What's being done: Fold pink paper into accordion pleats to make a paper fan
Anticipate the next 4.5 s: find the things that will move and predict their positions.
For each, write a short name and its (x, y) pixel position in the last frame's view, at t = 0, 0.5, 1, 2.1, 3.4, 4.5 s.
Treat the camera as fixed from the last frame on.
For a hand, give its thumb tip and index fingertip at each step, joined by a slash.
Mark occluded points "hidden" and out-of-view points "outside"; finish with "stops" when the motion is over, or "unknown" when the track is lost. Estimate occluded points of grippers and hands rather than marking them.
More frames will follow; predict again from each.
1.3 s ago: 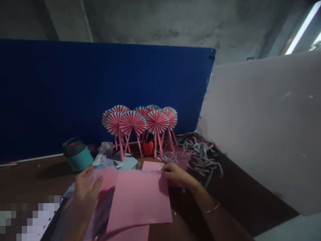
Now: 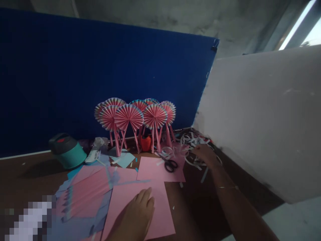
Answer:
left hand: (149, 208)/(154, 200) (156, 211)/(156, 200) (158, 207)/(158, 197) (155, 210)/(158, 199) (157, 214)/(156, 207) (85, 228)/(85, 228)
right hand: (195, 149)/(195, 152) (162, 173)/(162, 172) (157, 171)/(153, 173) (157, 176)/(151, 171) (168, 164)/(167, 162) unknown

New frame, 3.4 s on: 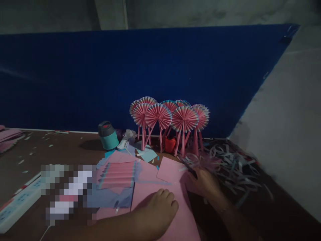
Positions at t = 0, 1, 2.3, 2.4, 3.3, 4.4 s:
black-handled scissors: (189, 168) hidden (206, 158) (198, 161) (185, 171) (185, 171)
left hand: (173, 219)/(173, 212) (112, 201)/(112, 201) (147, 191)/(148, 192) (156, 182)/(158, 184) (181, 223)/(189, 214) (184, 224)/(179, 208)

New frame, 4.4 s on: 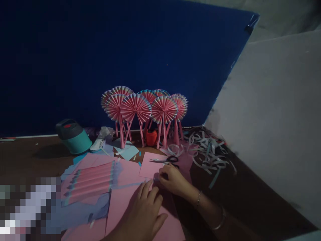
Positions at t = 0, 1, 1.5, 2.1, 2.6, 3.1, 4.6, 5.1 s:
short lavender paper strip: (156, 177) (162, 162) (156, 175) (154, 175) (158, 176) (156, 181) (159, 180) (159, 180)
left hand: (167, 216)/(163, 200) (154, 185)/(157, 181) unknown
right hand: (160, 176)/(162, 181) (161, 164)/(163, 168) (156, 172)/(157, 167) (158, 173)/(160, 175) (162, 174)/(166, 176) unknown

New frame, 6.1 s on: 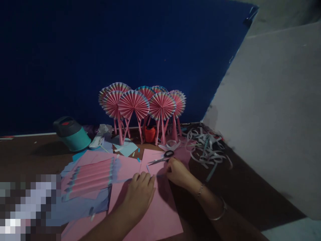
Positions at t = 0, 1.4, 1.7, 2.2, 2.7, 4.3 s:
pink paper sheet: (143, 208) (143, 202) (144, 201) (146, 198) hidden (154, 206)
short lavender paper strip: (158, 175) (154, 165) (154, 166) (152, 164) hidden (166, 172)
left hand: (152, 187)/(154, 178) (144, 169)/(146, 172) (144, 169)/(146, 171) (142, 167)/(144, 170) unknown
right hand: (171, 174)/(168, 176) (162, 158)/(161, 163) (160, 162)/(161, 166) (171, 148)/(173, 155) (168, 153)/(167, 149) unknown

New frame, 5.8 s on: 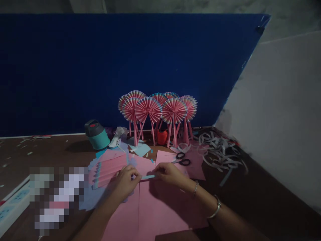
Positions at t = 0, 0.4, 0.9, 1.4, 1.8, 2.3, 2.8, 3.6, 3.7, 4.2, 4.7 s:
long light blue paper strip: (148, 177) (147, 178) (147, 177) (147, 178) (147, 177) (151, 176) (154, 177) (156, 176) (156, 176) (140, 185) (140, 185)
left hand: (139, 175)/(138, 180) (138, 175)/(138, 180) (137, 176)/(138, 180) (137, 176)/(138, 180) (137, 177)/(138, 180) (142, 180)/(149, 177) (148, 189)/(152, 182) (146, 190)/(155, 179) (146, 190)/(155, 179) (144, 190)/(155, 180) (150, 187)/(157, 185)
right hand: (156, 175)/(153, 175) (153, 173)/(155, 177) (155, 172)/(156, 177) (155, 171)/(156, 177) (155, 175)/(157, 179) (158, 176)/(155, 174) (161, 176)/(157, 174) (171, 173)/(168, 172) (171, 173)/(168, 172) (184, 167)/(181, 170) (190, 156)/(188, 159)

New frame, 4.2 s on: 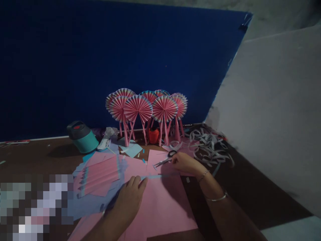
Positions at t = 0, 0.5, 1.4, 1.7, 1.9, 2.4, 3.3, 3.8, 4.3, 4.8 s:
short light blue paper strip: hidden hidden hidden (166, 148) (167, 151) (167, 174) (163, 176) stops
left hand: (136, 192)/(147, 181) (141, 189)/(148, 185) (160, 195)/(165, 187) (158, 194)/(163, 189) (158, 195)/(163, 189) (159, 194)/(161, 191) stops
right hand: (175, 165)/(173, 168) (181, 154)/(180, 157) (169, 148)/(169, 150) (170, 148)/(171, 149) (168, 154)/(169, 154) (171, 169)/(167, 172) (168, 174)/(168, 175) (165, 172)/(167, 174) (163, 173)/(168, 176) (166, 174)/(168, 176)

